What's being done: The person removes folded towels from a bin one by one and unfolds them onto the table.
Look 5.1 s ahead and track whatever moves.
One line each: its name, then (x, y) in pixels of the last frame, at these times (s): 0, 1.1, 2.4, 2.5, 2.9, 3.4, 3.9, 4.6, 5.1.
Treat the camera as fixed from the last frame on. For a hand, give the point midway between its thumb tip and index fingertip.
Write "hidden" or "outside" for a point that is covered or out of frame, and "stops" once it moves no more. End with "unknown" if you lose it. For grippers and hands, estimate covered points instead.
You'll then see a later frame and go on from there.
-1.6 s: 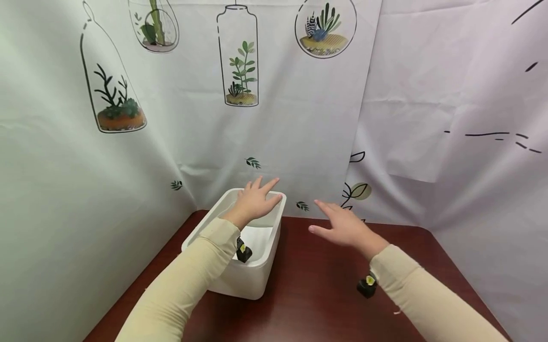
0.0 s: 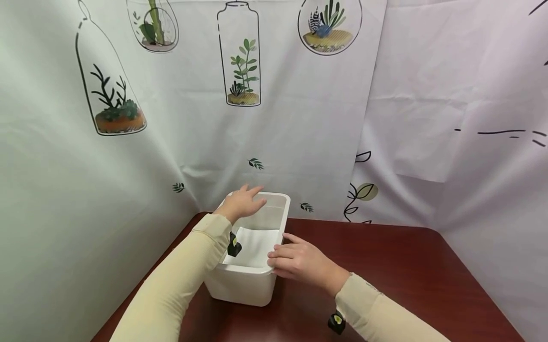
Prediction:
white plastic bin: (247, 249) (263, 262) stops
white towel: (255, 248) (255, 248) (277, 261) (277, 261) (276, 261) (274, 259) (268, 259) (267, 253) (269, 246)
left hand: (259, 194) (267, 223) (256, 251) (256, 251) (253, 250) (255, 246) (260, 240) (258, 234) (260, 226)
right hand: (267, 271) (295, 286) stops

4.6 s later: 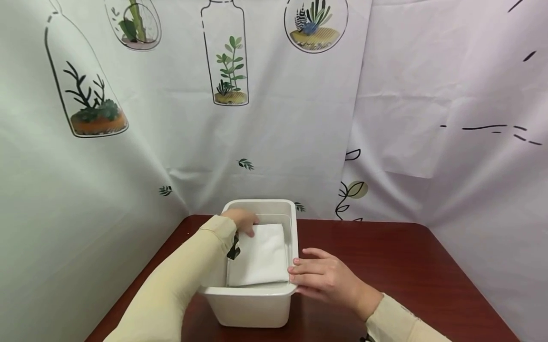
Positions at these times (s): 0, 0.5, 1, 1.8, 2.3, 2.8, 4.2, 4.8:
white towel: (259, 255) (259, 246) (256, 236) (254, 218) (251, 204) (250, 196) (248, 194) (250, 191)
left hand: (250, 235) (251, 227) (248, 218) (242, 198) (237, 186) (234, 176) (234, 174) (232, 169)
right hand: (288, 288) (289, 289) (289, 289) (289, 285) (286, 282) (281, 280) (268, 166) (268, 167)

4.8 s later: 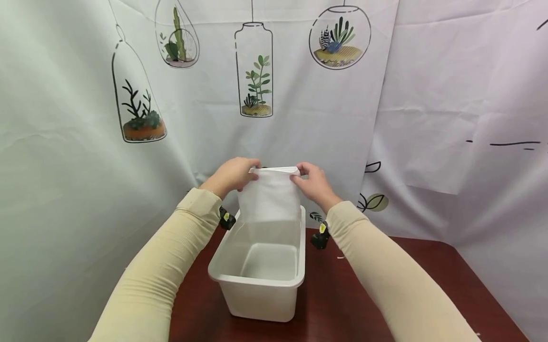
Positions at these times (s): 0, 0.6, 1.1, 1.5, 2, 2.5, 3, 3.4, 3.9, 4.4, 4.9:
white towel: (270, 195) (290, 190) (307, 190) (325, 198) (342, 214) (352, 240) (362, 262) (364, 276) (368, 283) (367, 282) (364, 277)
left hand: (255, 175) (264, 167) (282, 163) (297, 169) (313, 187) (326, 214) (333, 239) (335, 251) (341, 260) (341, 257) (338, 249)
right hand: (288, 175) (310, 168) (332, 168) (353, 173) (370, 193) (382, 221) (390, 245) (391, 260) (392, 268) (388, 267) (385, 254)

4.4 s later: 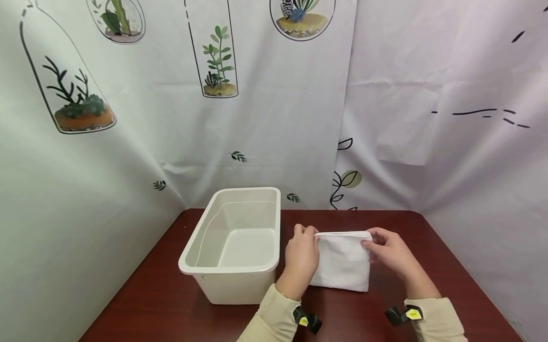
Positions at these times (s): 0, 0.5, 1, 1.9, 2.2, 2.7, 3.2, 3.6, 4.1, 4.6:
left hand: (316, 239) (313, 230) (314, 231) (323, 255) (312, 252) (299, 250) (298, 249) (305, 251) (317, 256) (316, 256)
right hand: (361, 243) (358, 230) (358, 235) (337, 255) (359, 250) (335, 255) (311, 273) (329, 258) (362, 253) (390, 259)

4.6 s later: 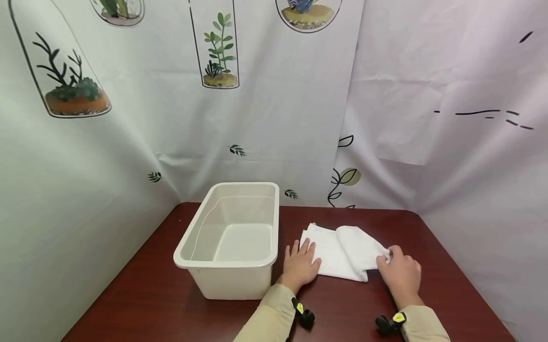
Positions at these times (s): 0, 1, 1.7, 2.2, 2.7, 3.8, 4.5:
white towel: (344, 252) (356, 254) (357, 254) (355, 251) (349, 243) stops
left hand: (314, 253) (308, 253) (322, 253) (323, 252) (317, 246) (296, 236) (294, 234)
right hand: (388, 258) (425, 282) (363, 254) (353, 252) (355, 241) (398, 242) (400, 238)

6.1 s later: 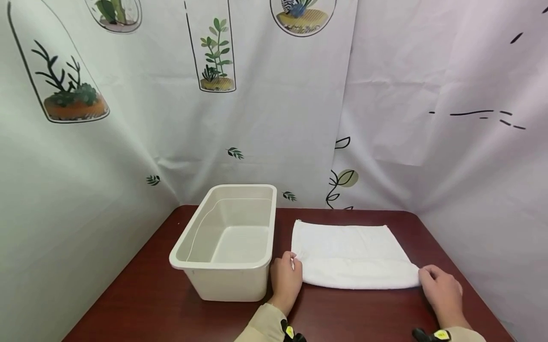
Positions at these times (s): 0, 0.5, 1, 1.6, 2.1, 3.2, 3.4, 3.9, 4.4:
white towel: (352, 256) (351, 255) (348, 248) (347, 242) (352, 243) (353, 259) stops
left hand: (292, 262) (292, 269) (293, 261) (295, 252) (299, 246) (298, 291) (296, 292) (307, 283) (306, 287)
right hand: (423, 274) (416, 277) (413, 268) (411, 258) (417, 255) (430, 294) (432, 294) (410, 287) (411, 288)

